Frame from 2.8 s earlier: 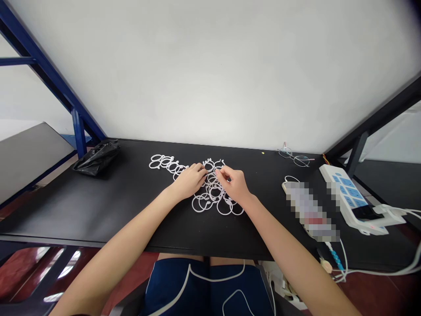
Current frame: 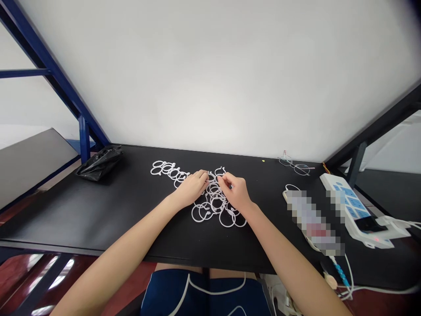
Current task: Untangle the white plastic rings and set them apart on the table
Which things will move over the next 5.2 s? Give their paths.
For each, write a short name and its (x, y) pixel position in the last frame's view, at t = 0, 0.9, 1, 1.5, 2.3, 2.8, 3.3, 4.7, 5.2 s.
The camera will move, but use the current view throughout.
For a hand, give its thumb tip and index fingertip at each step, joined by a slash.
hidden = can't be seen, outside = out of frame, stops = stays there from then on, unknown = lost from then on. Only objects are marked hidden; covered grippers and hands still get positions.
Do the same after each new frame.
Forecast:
left hand: (209, 181)/(208, 183) (208, 170)/(210, 177) (210, 171)/(212, 178) (209, 170)/(211, 175) (213, 175)/(211, 175) (209, 168)/(206, 178) (207, 169)/(205, 177) (215, 178)/(212, 178) (217, 181)/(212, 181)
right hand: (220, 178)/(227, 188) (218, 178)/(222, 186) (215, 181)/(217, 184) (213, 183)/(215, 180) (212, 182)/(215, 181) (213, 180)/(211, 184) (212, 180)/(210, 184) (216, 176)/(214, 179) (215, 177)/(212, 179)

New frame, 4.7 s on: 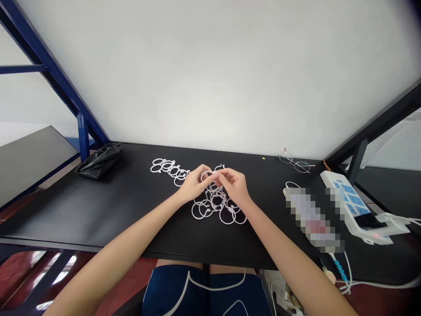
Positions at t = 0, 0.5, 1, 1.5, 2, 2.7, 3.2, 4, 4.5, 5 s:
white plastic ring: (207, 176) (205, 178) (193, 167) (194, 169) (196, 168) (192, 165) (190, 161) (188, 166) stops
left hand: (215, 175)/(212, 176) (217, 179)/(212, 178) (203, 164)/(196, 163) (200, 164)/(193, 165) (199, 163)/(195, 165) (196, 161)/(195, 158) (199, 161)/(196, 155) (193, 163)/(188, 158) stops

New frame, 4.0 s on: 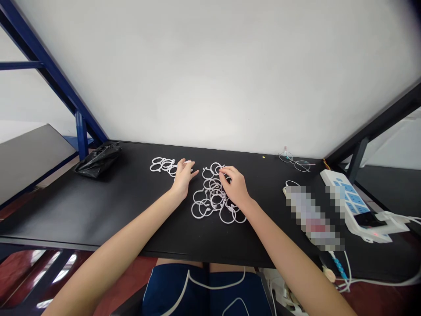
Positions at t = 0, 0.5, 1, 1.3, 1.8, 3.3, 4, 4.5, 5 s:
white plastic ring: (216, 169) (215, 168) (215, 168) (215, 168) (215, 168) (214, 169) (213, 171) (210, 172) (207, 170)
left hand: (193, 162)/(187, 157) (194, 161)/(188, 156) (192, 162)/(187, 157) (192, 162)/(188, 158) (193, 162)/(191, 158) (197, 164)/(193, 157) (207, 166)/(209, 165) (219, 178)/(219, 169) (215, 173)/(214, 171)
right hand: (221, 173)/(216, 173) (221, 173)/(216, 173) (221, 173)/(216, 174) (221, 173)/(216, 174) (221, 173)/(216, 174) (221, 173)/(216, 174) (220, 176)/(216, 174) (212, 178)/(217, 177) (210, 180)/(212, 181)

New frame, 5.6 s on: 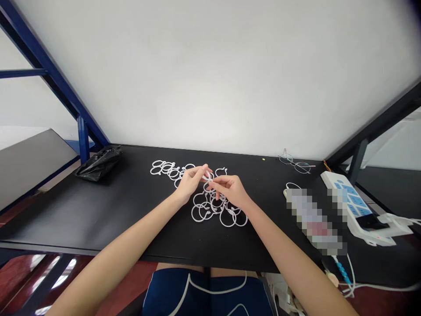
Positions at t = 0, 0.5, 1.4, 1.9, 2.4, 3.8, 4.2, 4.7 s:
white plastic ring: (207, 176) (205, 177) (204, 177) (205, 176) (184, 173) hidden hidden (189, 170)
white plastic ring: (208, 176) (208, 176) (208, 176) (208, 176) (208, 176) (211, 170) (208, 176) (208, 191)
left hand: (207, 164)/(209, 178) (207, 165)/(209, 176) (205, 164)/(206, 178) (205, 164)/(207, 179) (196, 165)/(191, 160) (206, 176)/(211, 170) (208, 173)/(209, 177) (211, 180)/(197, 184)
right hand: (210, 183)/(209, 186) (211, 181)/(208, 185) (208, 182)/(207, 187) (209, 182)/(207, 189) (213, 182)/(207, 176) (207, 187)/(204, 174) (217, 179)/(207, 177) (214, 185)/(217, 187)

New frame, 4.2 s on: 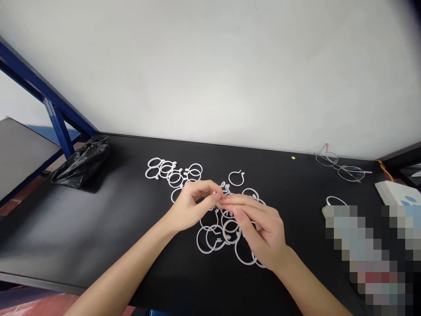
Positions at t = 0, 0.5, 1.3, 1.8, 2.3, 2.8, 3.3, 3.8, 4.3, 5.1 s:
white plastic ring: (220, 193) (221, 218) (222, 214) (224, 218) (223, 222) (213, 208) (203, 191) (196, 193) (194, 195) hidden
left hand: (220, 192)/(222, 198) (226, 210)/(204, 213) (218, 199)/(226, 215) (220, 205)/(227, 220) (225, 210)/(229, 224) (213, 190)/(220, 209) (220, 189)/(215, 191) (213, 194)/(206, 187) (210, 184)/(206, 187) (213, 187)/(211, 190)
right hand: (237, 210)/(220, 208) (231, 220)/(235, 221) (236, 218)/(234, 233) (239, 226)/(228, 234) (240, 228)/(227, 236) (255, 223)/(255, 243) (286, 186)/(283, 192) (270, 185)/(272, 183) (247, 180)/(248, 173) (237, 185)/(236, 173)

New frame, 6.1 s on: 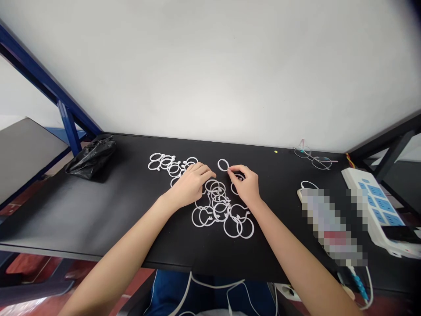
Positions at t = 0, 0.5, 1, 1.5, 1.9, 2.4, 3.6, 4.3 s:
white plastic ring: (223, 165) (229, 159) (230, 157) (230, 157) (230, 157) (230, 157) (214, 171) (204, 182)
left hand: (197, 181)/(215, 179) (198, 185)/(216, 183) (205, 184)/(218, 185) (198, 178)/(211, 175) (194, 176)/(204, 170) (180, 173)/(193, 169) (216, 171)/(219, 163) (205, 174)/(208, 176)
right hand: (231, 170)/(228, 171) (233, 166)/(234, 167) (234, 164)/(235, 166) (234, 164)/(235, 165) (234, 164)/(235, 165) (234, 164)/(235, 165) (224, 176)/(224, 177) (216, 186)/(211, 186)

